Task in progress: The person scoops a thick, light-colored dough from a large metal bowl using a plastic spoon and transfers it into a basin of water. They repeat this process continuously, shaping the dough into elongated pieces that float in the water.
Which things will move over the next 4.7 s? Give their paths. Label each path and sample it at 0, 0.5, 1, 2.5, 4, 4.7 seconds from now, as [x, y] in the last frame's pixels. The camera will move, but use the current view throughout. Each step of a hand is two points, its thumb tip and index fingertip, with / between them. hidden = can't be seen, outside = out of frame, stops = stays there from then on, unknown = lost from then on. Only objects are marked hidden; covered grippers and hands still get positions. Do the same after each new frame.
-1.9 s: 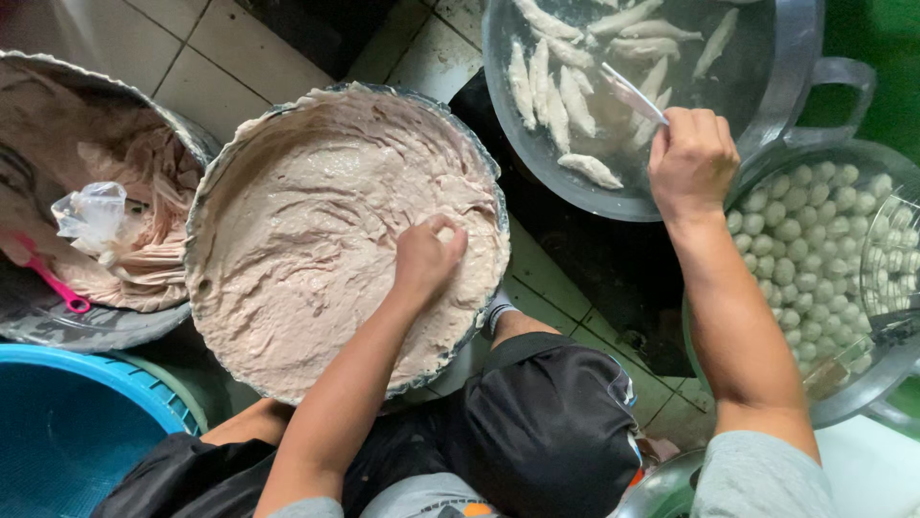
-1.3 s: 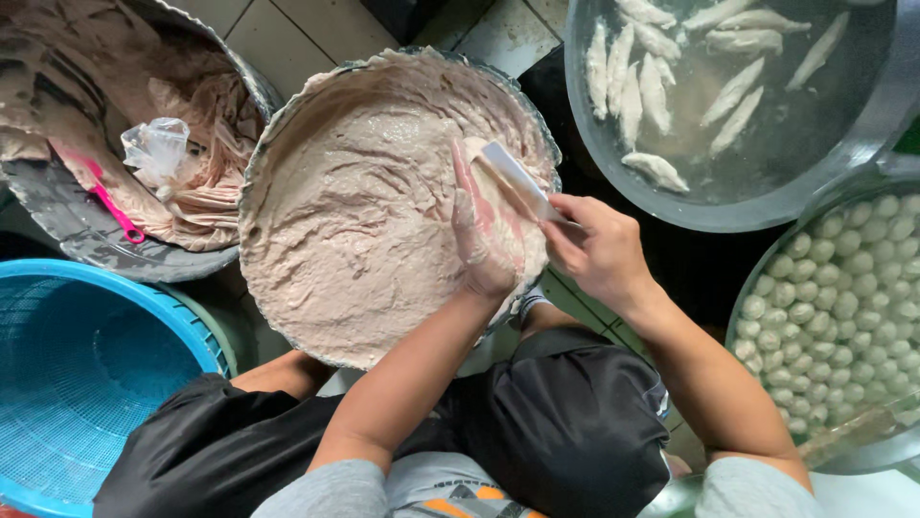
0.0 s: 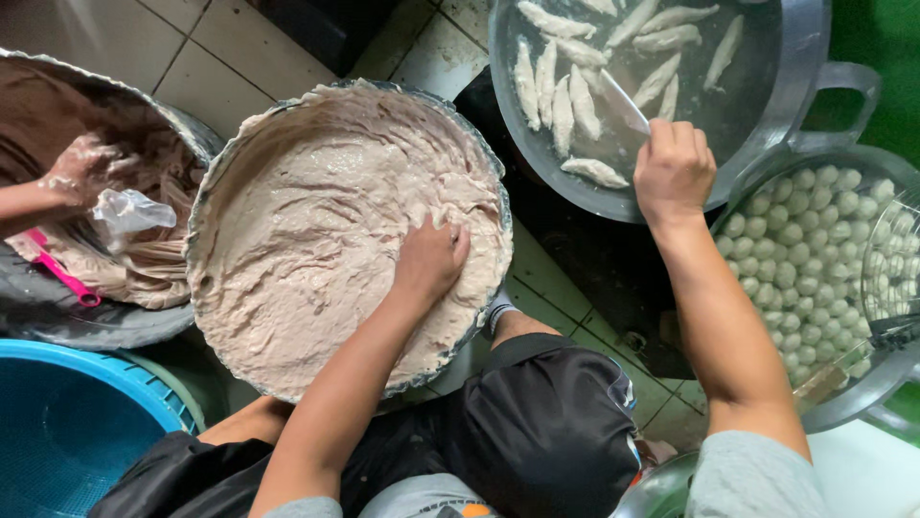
white plastic spoon: [631, 108] [541, 179] [478, 201] [488, 227] outside [412, 163]
left hand: [465, 230]/[454, 234] [413, 183]/[446, 174] [402, 229]/[411, 165] [387, 207]/[412, 153] [395, 266]/[361, 238] [391, 266]/[356, 232]
right hand: [650, 141]/[652, 136] [553, 207]/[558, 186] [499, 229]/[494, 201] [495, 251]/[493, 220] [616, 46]/[622, 25] [444, 180]/[438, 160]

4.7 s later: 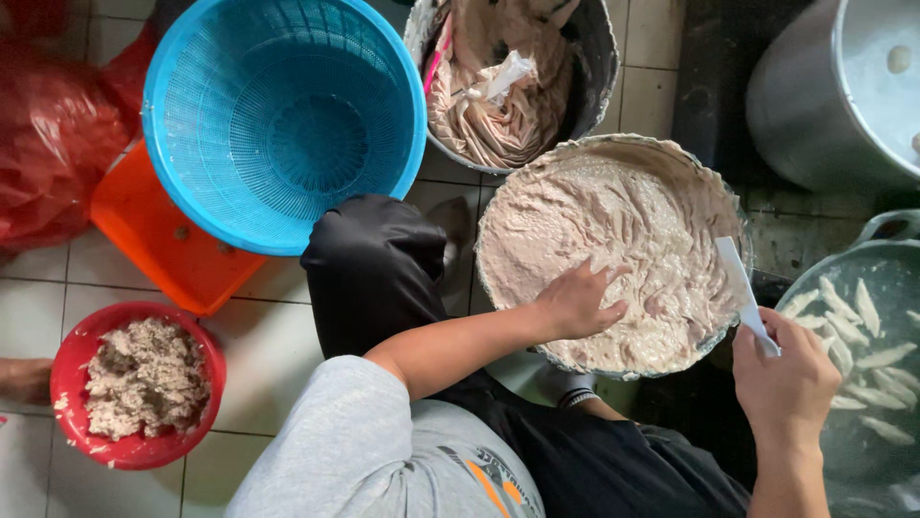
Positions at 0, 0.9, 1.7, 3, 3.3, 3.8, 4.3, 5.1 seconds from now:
white plastic spoon: [745, 296] [742, 300] [731, 304] [718, 302] [729, 312] [726, 317] [731, 315] [742, 336]
left hand: [626, 308]/[628, 265] [629, 306]/[640, 280] [637, 287]/[647, 263] [610, 266]/[620, 246] [613, 269]/[622, 250] [614, 269]/[622, 250] [648, 289]/[652, 257] [596, 216]/[583, 189]
right hand: [749, 329]/[760, 317] [749, 326]/[759, 316] [740, 340]/[743, 322] [736, 338]/[735, 331] [749, 349]/[750, 344] [748, 355]/[749, 352] [747, 345]/[750, 333] [750, 359]/[762, 353]

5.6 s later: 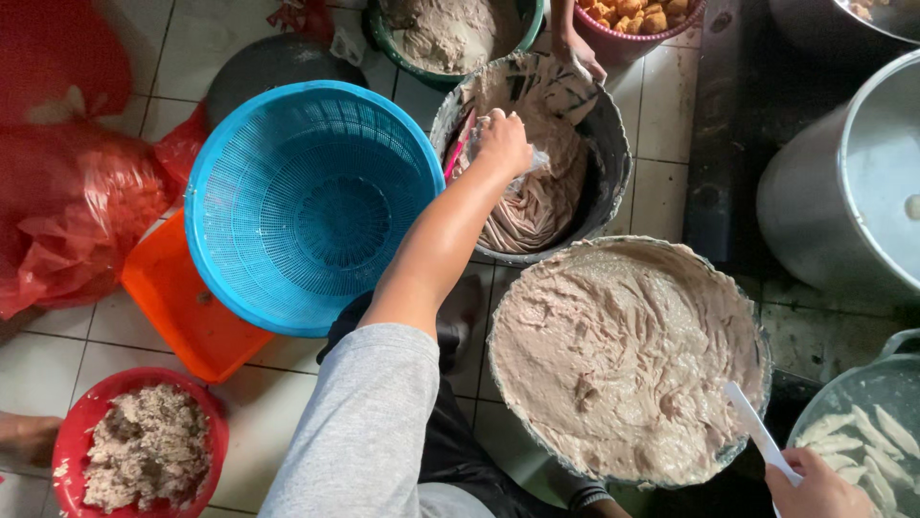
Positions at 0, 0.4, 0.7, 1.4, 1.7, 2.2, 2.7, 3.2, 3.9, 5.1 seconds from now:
white plastic spoon: [760, 435] [762, 430] [763, 428] [764, 432] [765, 431] [763, 437] [770, 441] [778, 444] [788, 447] [792, 447]
left hand: [523, 148]/[511, 123] [520, 135]/[503, 104] [526, 125]/[508, 93] [526, 108]/[504, 74] [514, 58]/[489, 52] [427, 60]/[457, 41] [576, 248]/[600, 256] [584, 345]/[598, 317] [565, 354]/[592, 332] [576, 320]/[584, 312]
right hand: [766, 460]/[781, 449] [769, 456]/[782, 448] [773, 459]/[783, 450] [773, 469]/[788, 454] [773, 466]/[788, 452] [773, 474]/[787, 461] [777, 476]/[790, 474] [786, 481]/[801, 483] [797, 487]/[814, 488] [799, 478]/[818, 483]

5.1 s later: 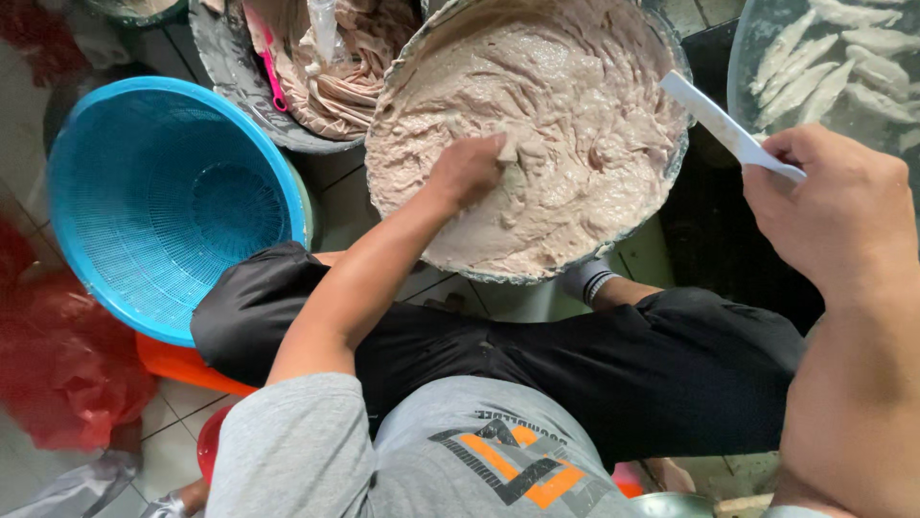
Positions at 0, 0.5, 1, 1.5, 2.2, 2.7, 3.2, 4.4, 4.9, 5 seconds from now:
white plastic spoon: [730, 132] [726, 129] [749, 129] [741, 129] [761, 113] [883, 179] [863, 161] [585, 196] [587, 166] [578, 165]
left hand: [494, 161]/[497, 147] [516, 169]/[508, 147] [500, 171]/[482, 154] [539, 179]/[538, 171] [546, 153]/[532, 136] [539, 182]/[525, 172] [562, 240]/[555, 220] [519, 164]/[547, 133] [517, 184]/[538, 143] [515, 178]/[538, 144]
right hand: [753, 160]/[776, 150] [748, 154]/[769, 144] [767, 152]/[787, 150] [768, 161]/[785, 158] [789, 148]/[810, 145] [876, 196]/[897, 185] [859, 194]/[873, 183] [602, 214]/[606, 195] [599, 202]/[601, 171] [592, 207]/[593, 174]

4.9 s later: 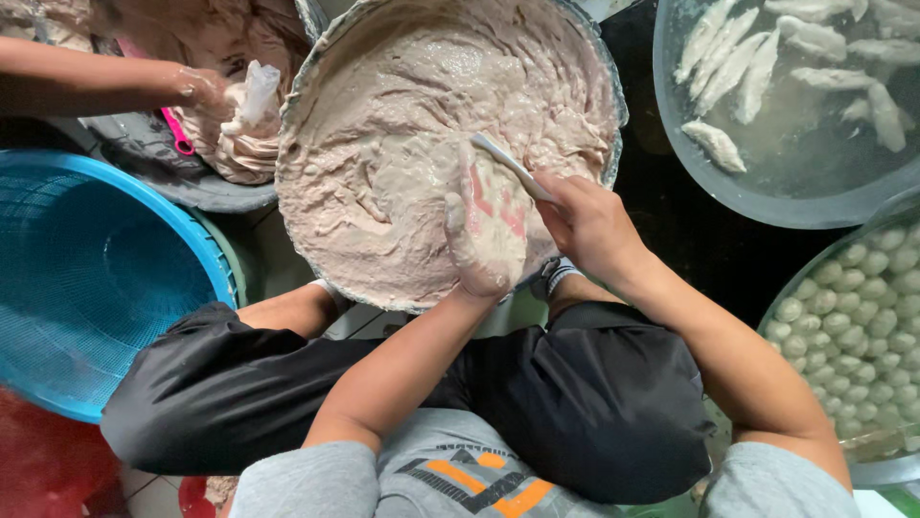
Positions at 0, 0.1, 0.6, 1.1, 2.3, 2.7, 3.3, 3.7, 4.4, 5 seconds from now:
white plastic spoon: [520, 173] [511, 173] [591, 160] [643, 156] [724, 155] [773, 143] [791, 138] [787, 146] [535, 167] [513, 197]
left hand: [451, 206]/[469, 152] [449, 199]/[470, 151] [446, 183]/[426, 185] [529, 155]/[500, 146] [510, 145]/[494, 122] [494, 158]/[477, 147] [506, 201]/[486, 190] [526, 226]/[517, 202] [449, 193]/[466, 150] [442, 173]/[463, 132]
right hand: [540, 207]/[535, 177] [535, 213]/[528, 181] [606, 193]/[604, 162] [655, 186]/[660, 159] [726, 186]/[739, 160] [769, 166]/[788, 146] [793, 166]/[808, 149] [798, 165]/[812, 145] [549, 192]/[549, 169] [532, 223]/[527, 190]

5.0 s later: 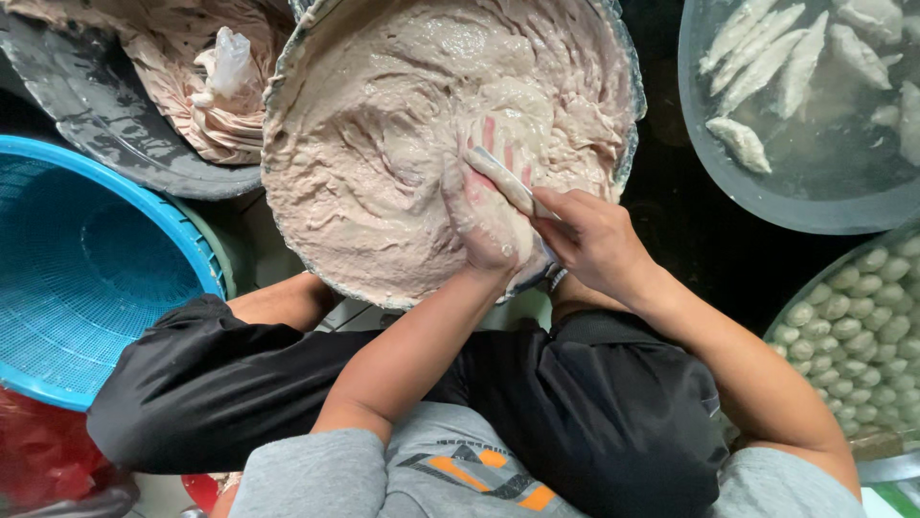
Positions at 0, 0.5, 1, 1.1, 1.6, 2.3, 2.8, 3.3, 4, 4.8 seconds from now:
white plastic spoon: [520, 196] [552, 231] [758, 12] [753, 1] outside [814, 92] [796, 78] [747, 132] [542, 161] [546, 225]
elongated dough piece: [499, 178] [512, 191] [749, 14] [745, 15] hidden hidden hidden hidden hidden hidden
left hand: [445, 168]/[467, 120] [432, 138]/[439, 93] [471, 158]/[468, 132] [457, 151]/[471, 140] [475, 157]/[472, 174] [480, 153]/[469, 136] [513, 172]/[502, 159] [538, 180]/[525, 154] [460, 171]/[475, 115] [437, 131]/[438, 84]
right hand: [540, 224]/[536, 190] [552, 241]/[548, 202] [758, 63]/[772, 35] [766, 53]/[772, 36] [814, 37]/[814, 19] [812, 131]/[820, 113] [795, 142]/[807, 123] [740, 160]/[759, 142] [559, 195]/[560, 167] [544, 239]/[542, 199]

